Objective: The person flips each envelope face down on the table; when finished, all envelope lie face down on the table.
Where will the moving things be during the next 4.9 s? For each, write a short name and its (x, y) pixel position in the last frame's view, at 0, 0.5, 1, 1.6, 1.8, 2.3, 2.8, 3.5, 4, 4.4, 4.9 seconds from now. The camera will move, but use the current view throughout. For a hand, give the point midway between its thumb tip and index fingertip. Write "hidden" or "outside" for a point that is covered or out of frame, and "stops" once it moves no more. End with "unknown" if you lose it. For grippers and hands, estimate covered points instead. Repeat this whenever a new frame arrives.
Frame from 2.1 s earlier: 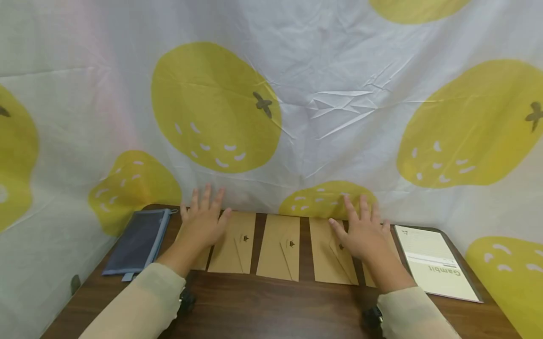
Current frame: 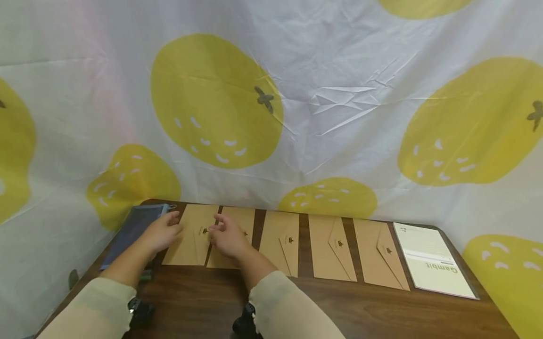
left hand: (188, 216) (192, 217) (200, 218) (212, 214) (210, 212) (194, 207) (184, 219) (207, 216) (225, 212) (226, 216) (229, 219)
right hand: (218, 219) (218, 221) (216, 221) (205, 222) (203, 219) (199, 229) (210, 228) (227, 224) (259, 219) (261, 224) (261, 226)

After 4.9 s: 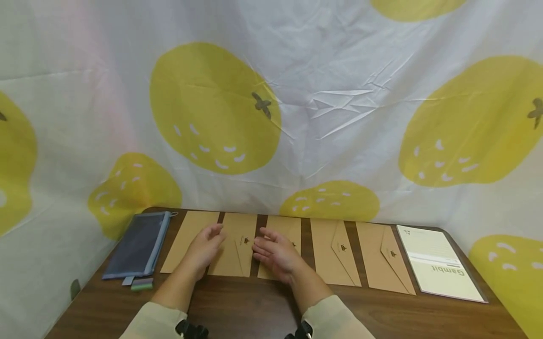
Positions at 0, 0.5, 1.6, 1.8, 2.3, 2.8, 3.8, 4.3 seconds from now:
left hand: (231, 225) (240, 228) (247, 223) (245, 222) (230, 221) (227, 228) (263, 217) (270, 220)
right hand: (262, 231) (258, 233) (245, 231) (246, 233) (256, 233) (262, 231) (312, 219) (314, 224)

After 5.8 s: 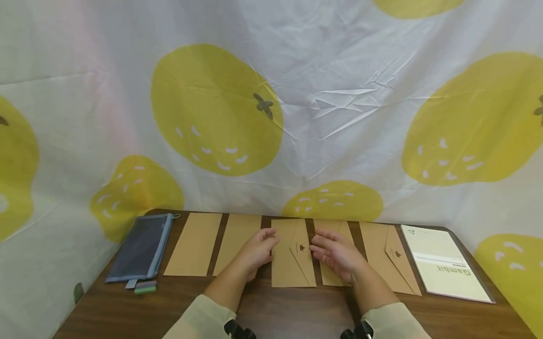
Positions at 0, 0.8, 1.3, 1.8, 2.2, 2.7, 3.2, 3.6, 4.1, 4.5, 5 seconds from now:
left hand: (281, 229) (292, 235) (297, 231) (290, 227) (278, 230) (277, 234) (294, 232) (319, 232) (330, 237) (332, 242) (335, 244)
right hand: (316, 231) (302, 232) (296, 234) (299, 234) (304, 233) (308, 232) (324, 223) (356, 224) (367, 231) (364, 235) (360, 239)

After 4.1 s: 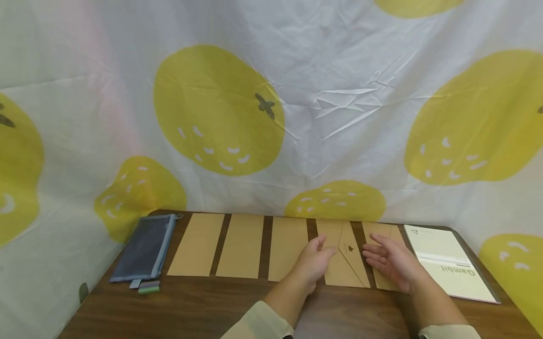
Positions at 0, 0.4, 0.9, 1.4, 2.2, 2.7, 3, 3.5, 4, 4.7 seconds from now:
left hand: (332, 237) (335, 241) (337, 244) (344, 246) (350, 241) (346, 237) (336, 236) (323, 239) (329, 243) (367, 248)
right hand: (369, 231) (366, 235) (363, 239) (355, 235) (346, 233) (343, 237) (343, 239) (356, 237) (359, 236) (400, 228)

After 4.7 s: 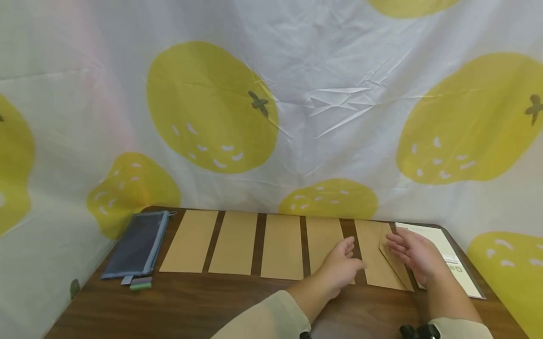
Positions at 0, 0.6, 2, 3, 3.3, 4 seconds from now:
brown paper envelope: (382, 255) (382, 255) (378, 245) (366, 246) (367, 247) (374, 253)
left hand: (359, 245) (370, 243) (382, 245) (373, 233) (364, 234) (360, 246)
right hand: (391, 226) (401, 228) (384, 225) (368, 228) (368, 231) (388, 229)

